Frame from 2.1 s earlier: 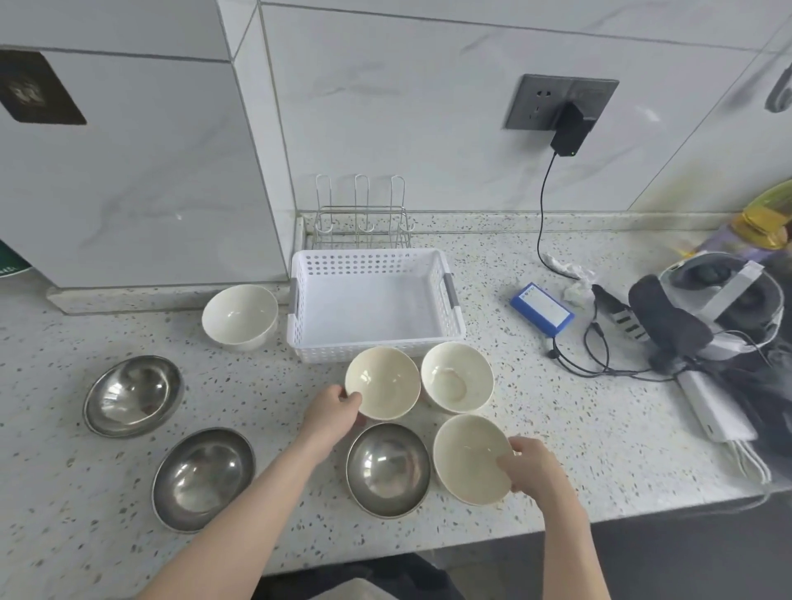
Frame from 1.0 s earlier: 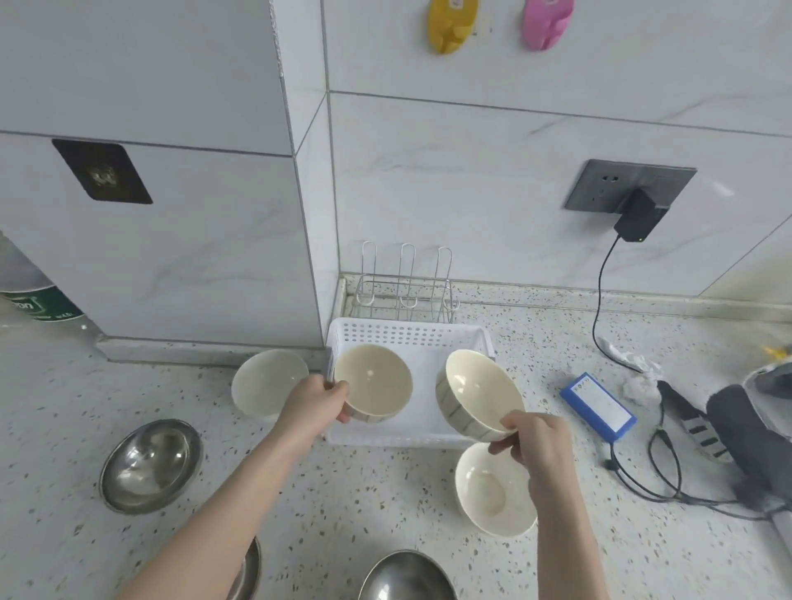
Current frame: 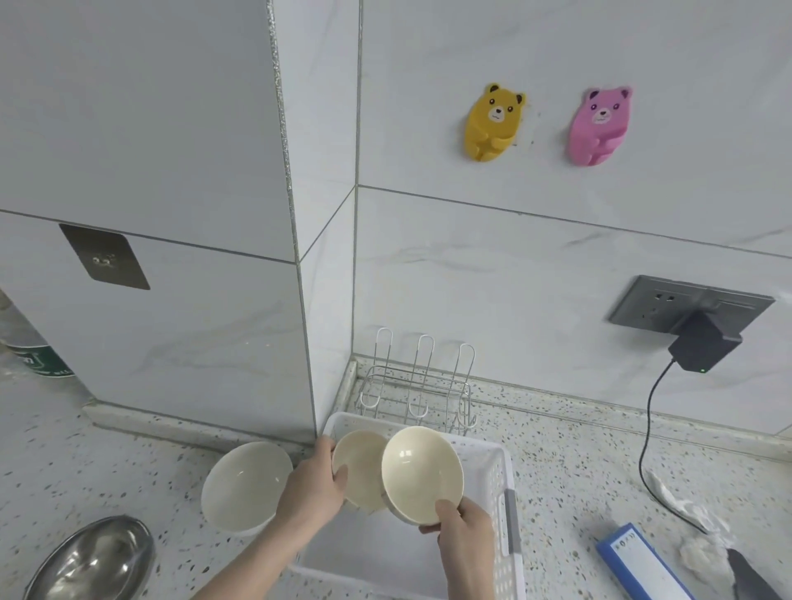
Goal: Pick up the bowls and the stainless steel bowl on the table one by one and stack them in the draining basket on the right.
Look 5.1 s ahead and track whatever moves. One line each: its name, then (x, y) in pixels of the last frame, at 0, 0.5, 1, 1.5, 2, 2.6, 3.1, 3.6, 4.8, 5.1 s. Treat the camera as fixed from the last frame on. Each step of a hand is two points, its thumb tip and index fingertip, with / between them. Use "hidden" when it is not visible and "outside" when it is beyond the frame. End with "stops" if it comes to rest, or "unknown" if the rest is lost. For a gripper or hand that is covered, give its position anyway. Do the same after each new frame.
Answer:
cream ceramic bowl with grid pattern: (361, 469) (349, 473) (365, 496) stops
cream ceramic bowl with grid pattern: (422, 475) (396, 464) (370, 455) (363, 463) stops
white ceramic bowl: outside outside outside outside outside outside outside outside (517, 550) (456, 497)
white ceramic bowl: (246, 487) (246, 487) (246, 487) (246, 487) (246, 487) (246, 487) (246, 487) (247, 490) (309, 481) (323, 473)
left hand: (343, 460)/(335, 452) (335, 484)/(329, 445) (333, 456)/(328, 439) (329, 471)/(333, 441) (325, 471)/(331, 437) (326, 495)/(328, 470) (234, 522)/(237, 524) (230, 532)/(236, 518) (279, 529)/(293, 513) (291, 517)/(308, 505)
right hand: (440, 511)/(427, 515) (416, 499)/(403, 501) (402, 475)/(388, 483) (399, 472)/(387, 482) (390, 464)/(377, 487) (388, 514)/(387, 504) outside outside (538, 597)/(515, 595) (476, 526)/(472, 550)

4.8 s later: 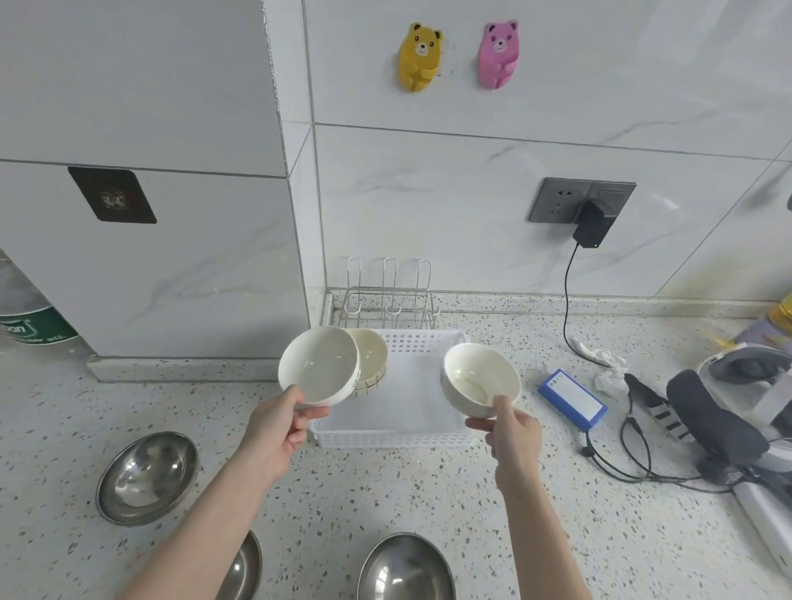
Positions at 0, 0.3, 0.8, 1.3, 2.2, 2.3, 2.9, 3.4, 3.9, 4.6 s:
white ceramic bowl: (480, 380) (433, 363) (428, 365) (428, 366) hidden hidden (420, 385) stops
white ceramic bowl: (319, 366) (328, 360) (344, 362) (356, 359) (437, 360) (439, 359) (441, 354) (432, 359) stops
left hand: (303, 403)/(310, 392) (310, 395)/(321, 386) (324, 396)/(333, 388) (334, 389)/(342, 382) (408, 372)/(407, 367) (412, 366)/(406, 364) (408, 373)/(401, 382) (414, 372)/(415, 378) (415, 374)/(417, 378) (410, 377)/(406, 378)
right hand: (497, 401)/(482, 404) (450, 379)/(450, 391) (442, 379)/(432, 391) (446, 377)/(452, 392) (465, 378)/(454, 375) (466, 376)/(455, 375) (465, 369)/(461, 368) (458, 371)/(454, 381) (454, 369)/(448, 388) (446, 374)/(446, 389)

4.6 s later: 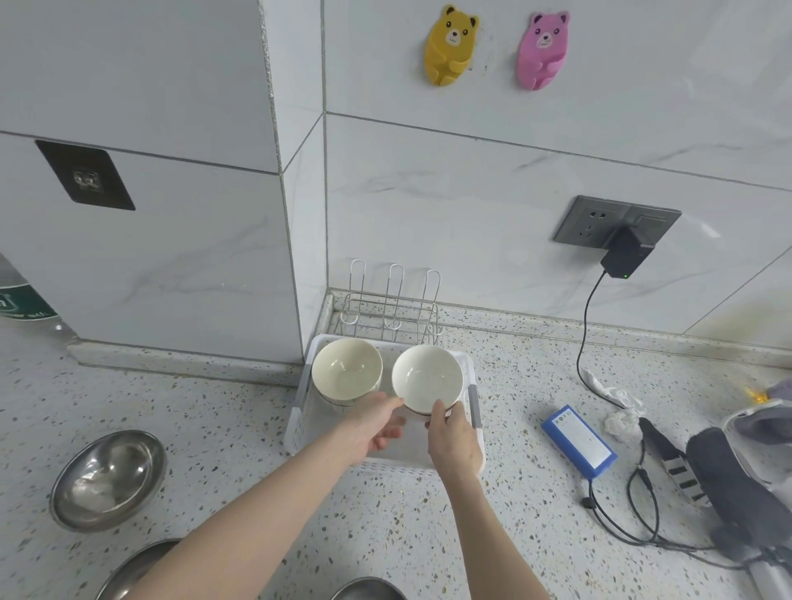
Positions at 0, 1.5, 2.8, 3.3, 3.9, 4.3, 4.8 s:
stainless steel bowl: (368, 590) (368, 590) (417, 580) (477, 479) (447, 452) (438, 446) (446, 436)
stainless steel bowl: (139, 569) (187, 579) (266, 502) (322, 417) (337, 390) (335, 389) (345, 397)
left hand: (403, 400)/(398, 399) outside/(121, 582) (204, 558)/(217, 530) (273, 456)/(277, 428) (305, 423)/(304, 409) (304, 423)/(305, 410) (314, 428)/(317, 418)
right hand: (442, 401)/(441, 415) outside outside (504, 512)/(533, 476) (497, 427)/(489, 443) (483, 415)/(478, 434) (487, 406)/(483, 426)

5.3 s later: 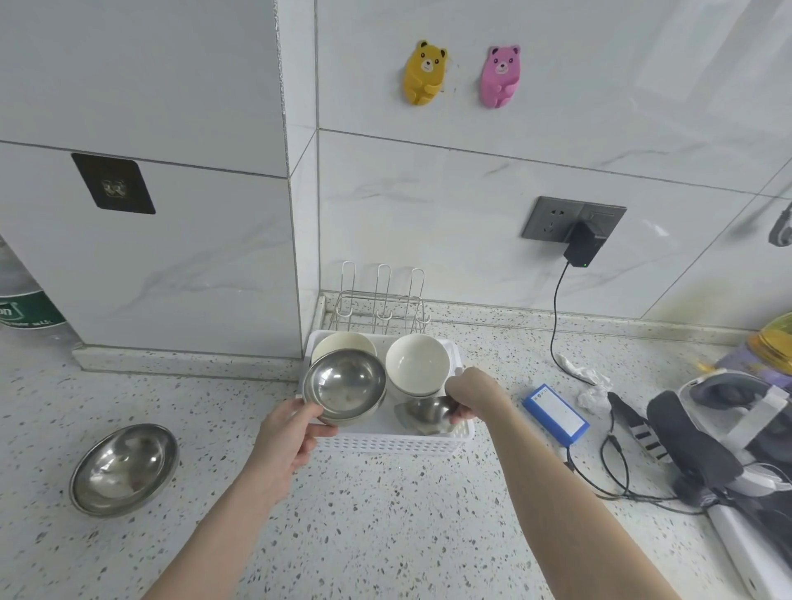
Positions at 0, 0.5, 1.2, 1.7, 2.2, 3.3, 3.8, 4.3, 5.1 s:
stainless steel bowl: (344, 385) (347, 388) (343, 385) (349, 395) (354, 388) (347, 411) (343, 412) (349, 416) (349, 416)
stainless steel bowl: (124, 469) (124, 469) (124, 469) (124, 469) (124, 469) (124, 469) (124, 469) (126, 468) (153, 436)
left hand: (321, 407)/(324, 399) (324, 409)/(326, 405) (317, 398)/(323, 405) (318, 385)/(324, 410) (335, 370)/(326, 358) (334, 417)/(329, 391) (289, 410)/(295, 408) (93, 463)/(83, 450) (115, 454)/(118, 418)
right hand: (459, 393)/(447, 409) (450, 405)/(453, 410) (388, 394)/(385, 366) (380, 394)/(383, 390) (384, 384)/(390, 384) (363, 393)/(374, 400) (362, 398)/(365, 399) (246, 475)/(252, 455) (151, 472)/(171, 410)

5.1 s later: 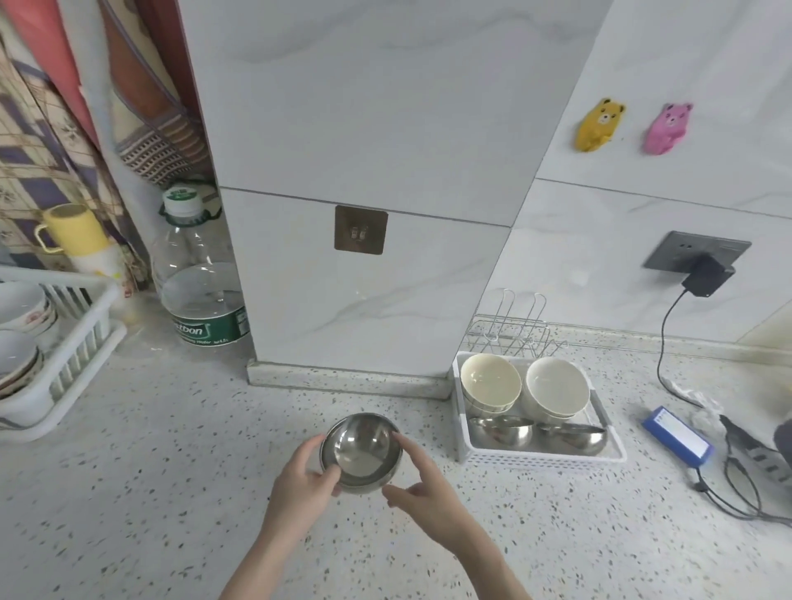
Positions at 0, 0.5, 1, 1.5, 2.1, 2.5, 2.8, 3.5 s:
stainless steel bowl: (361, 452) (490, 416) (540, 391) (514, 392) (511, 404) (513, 413) (514, 414) (506, 414)
left hand: (338, 467)/(330, 434) (465, 413)/(462, 408) (536, 394)/(521, 379) (508, 384)/(495, 388) (502, 401)/(491, 403) (503, 406)/(499, 406) (508, 422)/(502, 408) (481, 417)/(467, 395)
right hand: (385, 486)/(389, 429) (501, 431)/(514, 394) (564, 367)/(559, 390) (530, 361)/(536, 396) (526, 384)/(523, 391) (522, 400)/(528, 403) (532, 435)/(527, 409) (521, 432)/(521, 399)

